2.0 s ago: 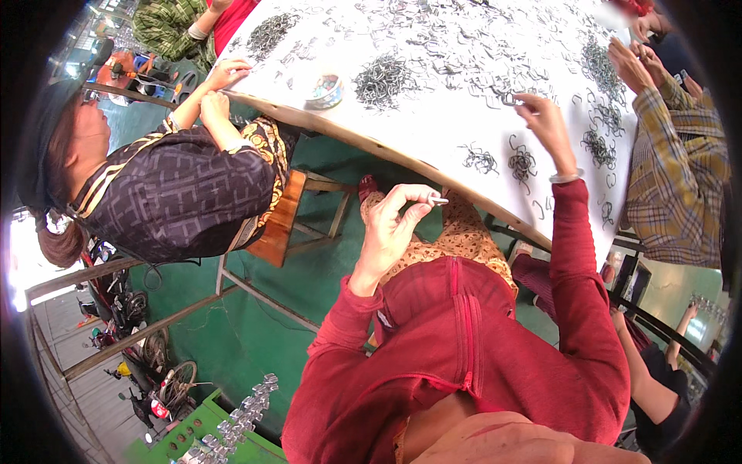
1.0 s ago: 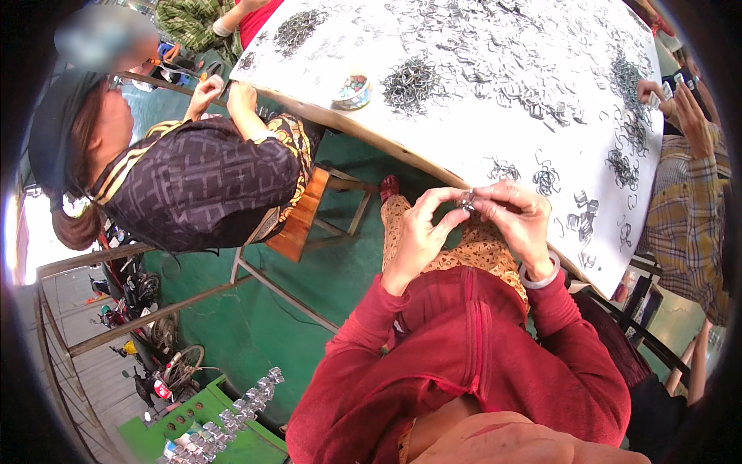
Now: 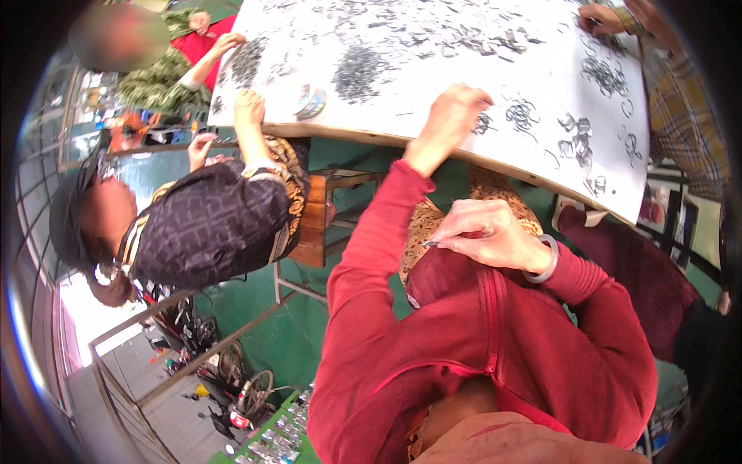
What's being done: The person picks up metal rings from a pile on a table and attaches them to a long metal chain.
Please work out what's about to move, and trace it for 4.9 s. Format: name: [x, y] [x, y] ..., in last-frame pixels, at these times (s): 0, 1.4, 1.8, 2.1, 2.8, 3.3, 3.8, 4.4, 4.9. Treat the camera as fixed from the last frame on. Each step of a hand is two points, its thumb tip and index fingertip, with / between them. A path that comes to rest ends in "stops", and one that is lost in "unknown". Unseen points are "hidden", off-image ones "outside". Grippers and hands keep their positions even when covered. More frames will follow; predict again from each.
chain of metal buckles and hooks: [431, 244] [410, 172] [418, 174] [424, 182] [423, 187] [424, 175] [411, 175] [406, 157] [394, 181]
silver metal buckle: hidden hidden hidden [512, 57] [415, 163] hidden hidden hidden hidden
left hand: [482, 106]/[486, 102] [407, 186]/[401, 180] [407, 173]/[405, 172] [416, 187]/[415, 185] [419, 185]/[417, 181] [383, 114]/[378, 106] [398, 54]/[394, 34] [395, 160]/[387, 153] [386, 174]/[388, 171]
right hand: [446, 244]/[438, 238] [424, 179]/[418, 169] [438, 158]/[428, 144] [514, 59]/[515, 49] [428, 170]/[417, 153] [438, 188]/[430, 174] [426, 161]/[417, 152] [414, 153]/[411, 136] [448, 62]/[436, 51]

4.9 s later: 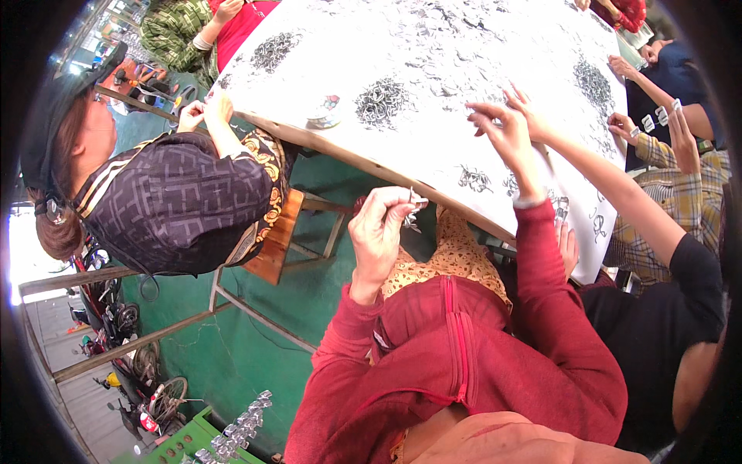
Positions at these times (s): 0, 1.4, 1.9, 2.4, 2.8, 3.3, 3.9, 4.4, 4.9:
chain of metal buckles and hooks: [413, 210] [428, 204] [429, 214] [419, 201] [418, 201] [426, 205] [425, 210] [437, 205] [427, 202]
left hand: [408, 202]/[410, 200] [400, 173]/[394, 162] [421, 97]/[416, 96] [392, 132]/[395, 126] [413, 200]/[411, 194] [416, 201]/[417, 197] [419, 204]/[420, 200] [429, 208]/[431, 203] [411, 197]/[407, 183]
right hand: [475, 121]/[467, 108] [438, 210]/[435, 194] [435, 219]/[430, 206] [427, 198]/[421, 188] [430, 198]/[428, 184] [487, 110]/[487, 101] [495, 102]/[488, 101] [441, 194]/[429, 175] [442, 204]/[435, 193]

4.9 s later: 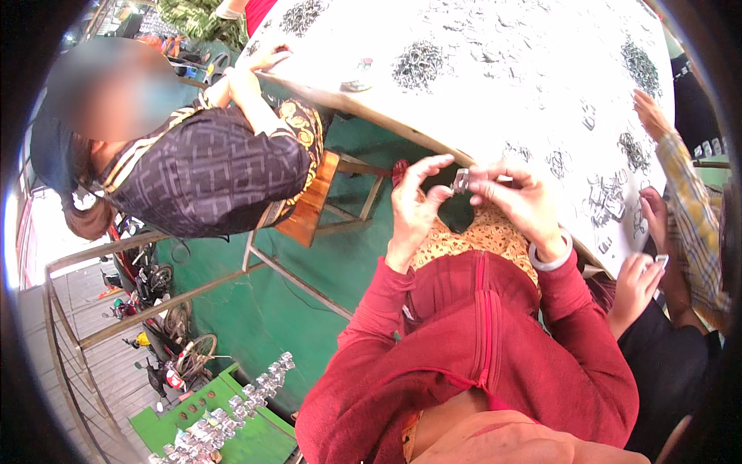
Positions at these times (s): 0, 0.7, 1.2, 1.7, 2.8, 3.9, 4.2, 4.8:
chain of metal buckles and hooks: [461, 182] [452, 192] [460, 199] [464, 187] [481, 171] [462, 198] [447, 210] [438, 193]
silver metal buckle: hidden hidden hidden hidden [478, 161] [471, 182] hidden hidden
left hand: [445, 174]/[442, 159] [443, 70]/[438, 44] [470, 173]/[468, 162] [459, 179]/[455, 171] [471, 184]/[470, 176] [443, 116]/[436, 105] [453, 181]/[447, 169] [411, 167]/[404, 158]
right hand: [476, 186]/[471, 173] [469, 182]/[461, 171] [491, 170]/[484, 155] [495, 160]/[488, 148] [490, 170]/[487, 155] [483, 182]/[479, 161] [464, 181]/[459, 163] [515, 139]/[499, 99]

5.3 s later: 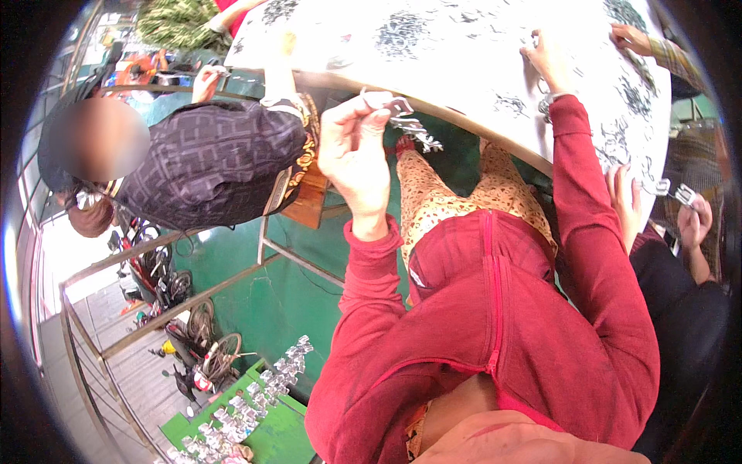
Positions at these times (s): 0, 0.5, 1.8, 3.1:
chain of metal buckles and hooks: [410, 122] [441, 141] [444, 147] [439, 89]
left hand: [383, 112]/[367, 105] [437, 131]/[435, 124] [432, 35]/[429, 29] [438, 114]/[424, 110]
right hand: [517, 43]/[528, 26] [452, 102]/[439, 81] [461, 146]/[456, 138] [455, 82]/[448, 65]

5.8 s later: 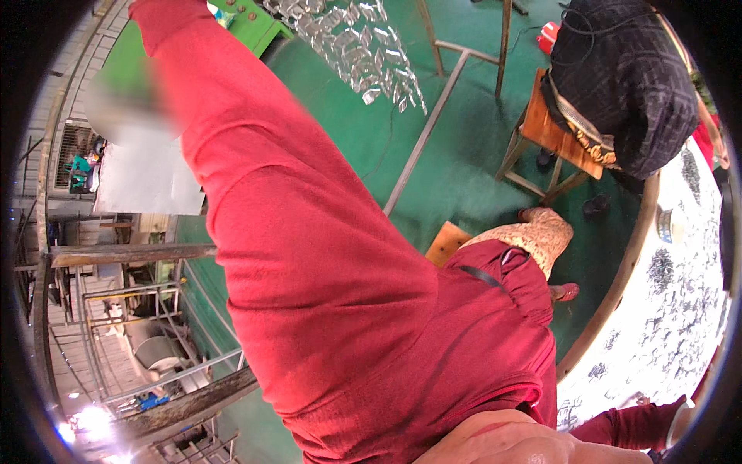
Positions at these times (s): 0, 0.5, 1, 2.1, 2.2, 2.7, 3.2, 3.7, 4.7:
short chain of metal buckles and hooks: hidden hidden hidden hidden hidden [632, 334] [631, 324] [632, 311] [627, 316]
thin dark wire hook: hidden hidden hidden hidden hidden [639, 301] [635, 320] [636, 306] hidden

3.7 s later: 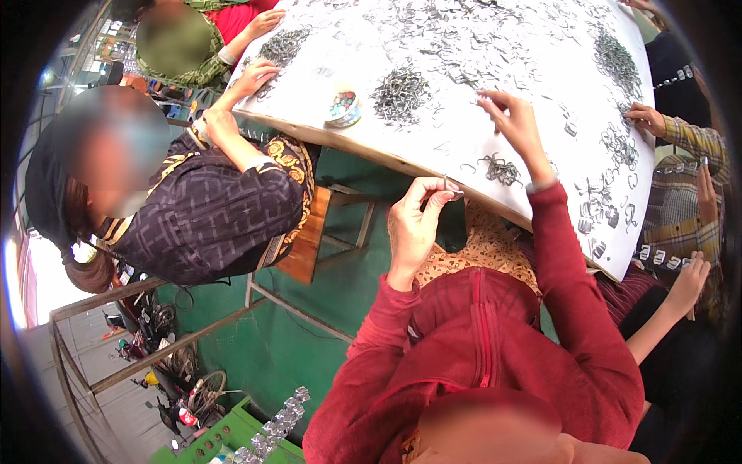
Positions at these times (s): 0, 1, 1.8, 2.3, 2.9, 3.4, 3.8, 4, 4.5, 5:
short chain of metal buckles and hooks: [453, 191] [463, 188] [463, 208] [465, 278] [468, 259] [460, 237] [464, 217] [466, 207] [461, 209] [447, 208]
thin dark wire hook: hidden hidden hidden hidden hidden hidden [445, 186] [458, 201] [455, 200] hidden
left hand: [449, 191]/[450, 188] [457, 197]/[454, 192] [427, 103]/[427, 101] [521, 161]/[522, 157] [432, 109]/[430, 105] [415, 109]/[413, 105] [447, 193]/[448, 185] [459, 208]/[458, 199] [451, 212]/[453, 207] [437, 216]/[440, 209]
right hand: [482, 106]/[483, 98] [475, 185]/[473, 169] [475, 212]/[470, 198] [477, 279]/[476, 270] [480, 257]/[476, 248] [477, 239]/[471, 228] [478, 215]/[474, 202] [480, 207]/[476, 192] [500, 135]/[502, 143] [465, 108]/[469, 91]

